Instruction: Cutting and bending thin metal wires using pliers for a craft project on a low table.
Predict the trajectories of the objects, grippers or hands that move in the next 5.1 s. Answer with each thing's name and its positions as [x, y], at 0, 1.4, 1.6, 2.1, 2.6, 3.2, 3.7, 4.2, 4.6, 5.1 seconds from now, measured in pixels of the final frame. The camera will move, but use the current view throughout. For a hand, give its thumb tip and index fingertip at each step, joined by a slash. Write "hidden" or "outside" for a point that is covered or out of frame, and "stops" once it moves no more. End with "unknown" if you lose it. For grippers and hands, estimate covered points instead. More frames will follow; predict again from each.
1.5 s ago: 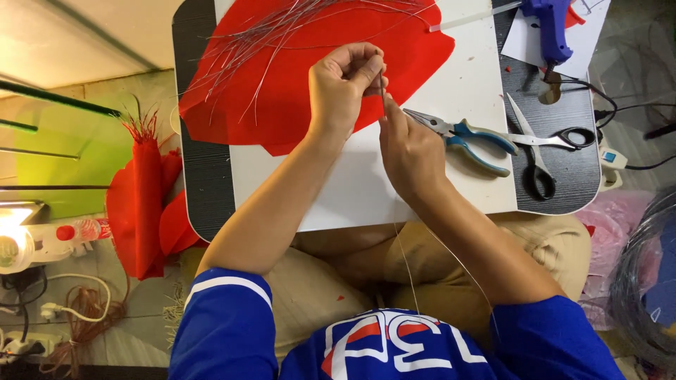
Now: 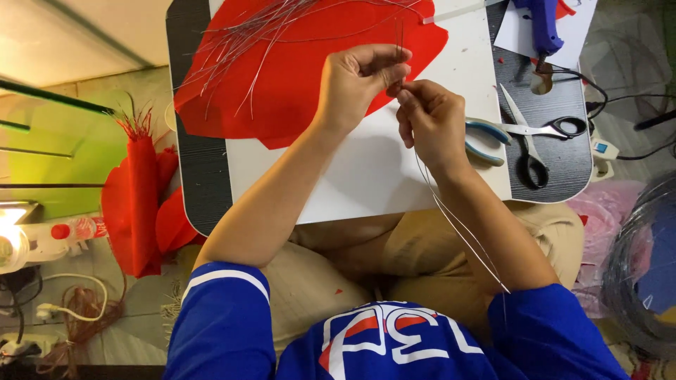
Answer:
thin silver wire: [414, 153] [398, 91] [386, 89] [382, 84] [440, 153] [428, 171] [384, 177] [374, 179] [362, 187] [362, 155]
left hand: [405, 70]/[406, 56] [395, 50]/[397, 46] [375, 38]/[378, 35] [367, 25]/[370, 20] [416, 115]/[443, 117] [412, 176]/[417, 182] [424, 166]/[427, 173] [430, 159]/[435, 172] [431, 153]/[436, 163] [420, 107]/[423, 120]
right hand: [403, 94]/[394, 96] [400, 99]/[390, 107] [392, 104]/[383, 116] [398, 106]/[389, 115] [482, 148]/[463, 148] [460, 155]/[459, 170] [465, 150]/[451, 153] [467, 138]/[452, 153] [456, 136]/[454, 154] [473, 139]/[494, 133]

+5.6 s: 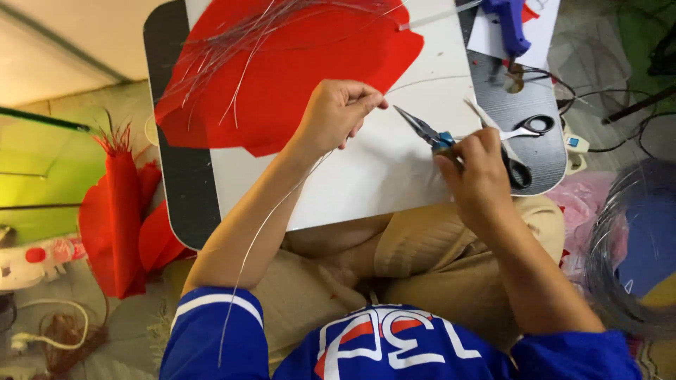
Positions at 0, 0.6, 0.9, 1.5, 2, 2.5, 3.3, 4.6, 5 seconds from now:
blue-handled needle-nose pliers: [441, 142] [437, 141] [426, 131] [421, 118] [416, 121] [412, 118] [420, 112] [406, 116] [407, 112]
thin silver wire: [325, 156] [328, 156] [331, 161] [336, 182] [332, 196] [332, 199] [333, 200] [343, 201] [340, 197]
left hand: [378, 95]/[384, 108] [379, 91]/[385, 101] [388, 97]/[393, 107] [390, 103]/[398, 108] [386, 113]/[387, 115] [384, 114]/[382, 120] [385, 111]/[384, 119] [386, 105]/[389, 116] [380, 110]/[381, 115]
right hand: [440, 155]/[454, 151] [456, 143]/[445, 156] [444, 128]/[435, 146] [439, 108]/[431, 130] [440, 111]/[428, 132] [435, 109]/[423, 129] [438, 105]/[432, 122] [421, 118]/[416, 125] [408, 119]/[425, 104]

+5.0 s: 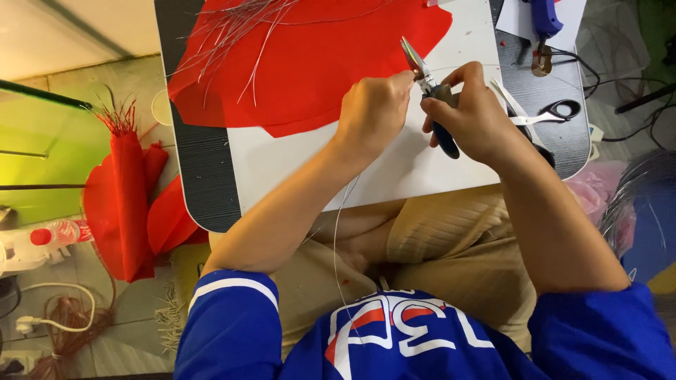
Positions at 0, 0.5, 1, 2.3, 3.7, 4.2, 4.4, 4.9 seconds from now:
blue-handled needle-nose pliers: [434, 95] [432, 91] [433, 92] [420, 82] [421, 104] [424, 105] [429, 100] [434, 112]
thin silver wire: [353, 184] [358, 179] [356, 178] [324, 119] [333, 81] stops
pair of thin silver wires: hidden hidden hidden hidden [444, 68] [415, 77] [421, 77] [417, 71]
left hand: [400, 93]/[400, 99] [401, 88]/[401, 93] [404, 85]/[405, 92] [377, 37]/[385, 44] [400, 61]/[405, 65] [424, 79]/[435, 72] [428, 82]/[435, 80] [428, 76]/[432, 71]
right hand: [428, 104]/[447, 89] [426, 102]/[418, 95] [424, 103]/[423, 105] [419, 97]/[439, 94] [434, 70]/[427, 76] [418, 119]/[439, 110] [413, 124]/[431, 117] [404, 136]/[432, 133]

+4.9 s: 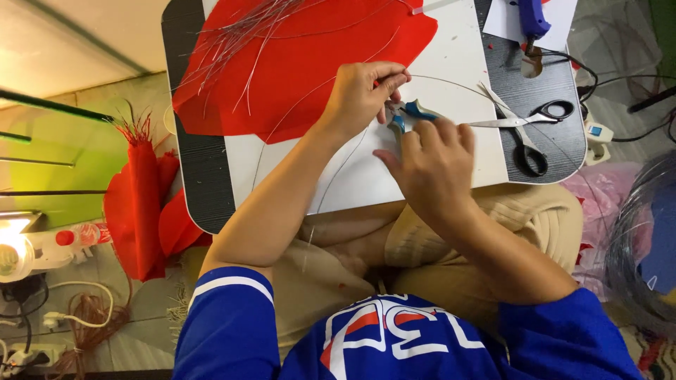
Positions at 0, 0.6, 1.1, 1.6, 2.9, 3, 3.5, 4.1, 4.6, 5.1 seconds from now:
pair of thin silver wires: [396, 79] [420, 104] [416, 123] [416, 100] [416, 162] [417, 163] [408, 102] [398, 104] [396, 107] [411, 108]
left hand: [406, 84]/[410, 79] [410, 74]/[394, 8] [413, 85]/[414, 76] [409, 78]/[411, 67] [417, 82]/[411, 75] [416, 81]/[410, 75] [409, 84]/[406, 80] [372, 54]/[370, 44] [369, 46]/[368, 45] [402, 74]/[404, 76]
right hand: [384, 143]/[411, 139] [435, 106]/[422, 106] [427, 98]/[413, 97] [427, 103]/[410, 108] [420, 102]/[400, 111] [420, 104]/[401, 112] [415, 119]/[407, 102] [406, 123]/[391, 133] [415, 138]/[403, 133] [421, 131]/[408, 138]

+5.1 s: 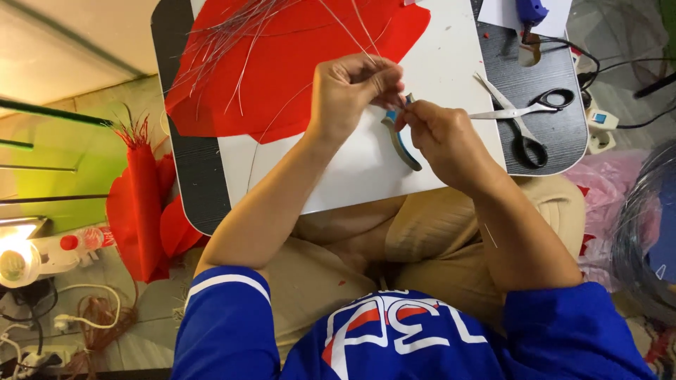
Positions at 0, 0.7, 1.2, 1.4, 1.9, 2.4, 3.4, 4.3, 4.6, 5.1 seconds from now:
blue-handled needle-nose pliers: [396, 118] [396, 118] [396, 118] [396, 118] [396, 118] [419, 124] [471, 103] [471, 101] [468, 97] [462, 94]
pair of thin silver wires: [401, 102] [405, 161] [386, 158] [392, 133] [336, 160] [332, 148] [351, 173] [357, 172] stops
left hand: [391, 68]/[393, 70] [399, 127]/[411, 140] [433, 131]/[445, 134] [430, 118]/[431, 135] [408, 92]/[415, 103] [389, 82]/[405, 78] [409, 101]/[425, 89] [408, 98]/[426, 88] stops
right hand: [414, 126]/[401, 133] [447, 158]/[439, 169] [479, 121]/[449, 130] [474, 113]/[466, 120] [474, 115]/[491, 93] [426, 141]/[436, 131] [503, 119]/[487, 116] [490, 114]/[476, 121] [481, 108]/[475, 104] [454, 107]/[446, 110]

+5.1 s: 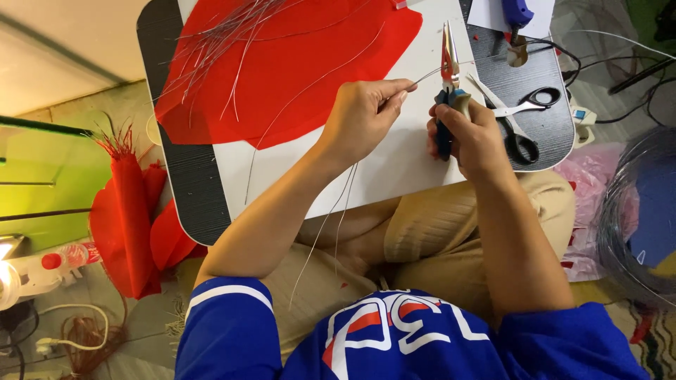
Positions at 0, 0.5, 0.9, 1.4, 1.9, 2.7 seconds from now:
blue-handled needle-nose pliers: [451, 95] [454, 91] [437, 102] [378, 113] [382, 128] [382, 128]
pair of thin silver wires: [353, 171] [343, 164] [302, 134] [282, 123] [292, 93] [323, 82]
left hand: [398, 96]/[414, 88] [397, 93]/[411, 88] [350, 45]/[364, 41] [321, 29]/[328, 44] [352, 1]/[350, 10] outside/[300, 6]
right hand: [443, 108]/[435, 111] [445, 108]/[452, 105] [428, 123]/[435, 128] [369, 132]/[403, 113] [386, 94]/[389, 95] [626, 206]/[658, 217]

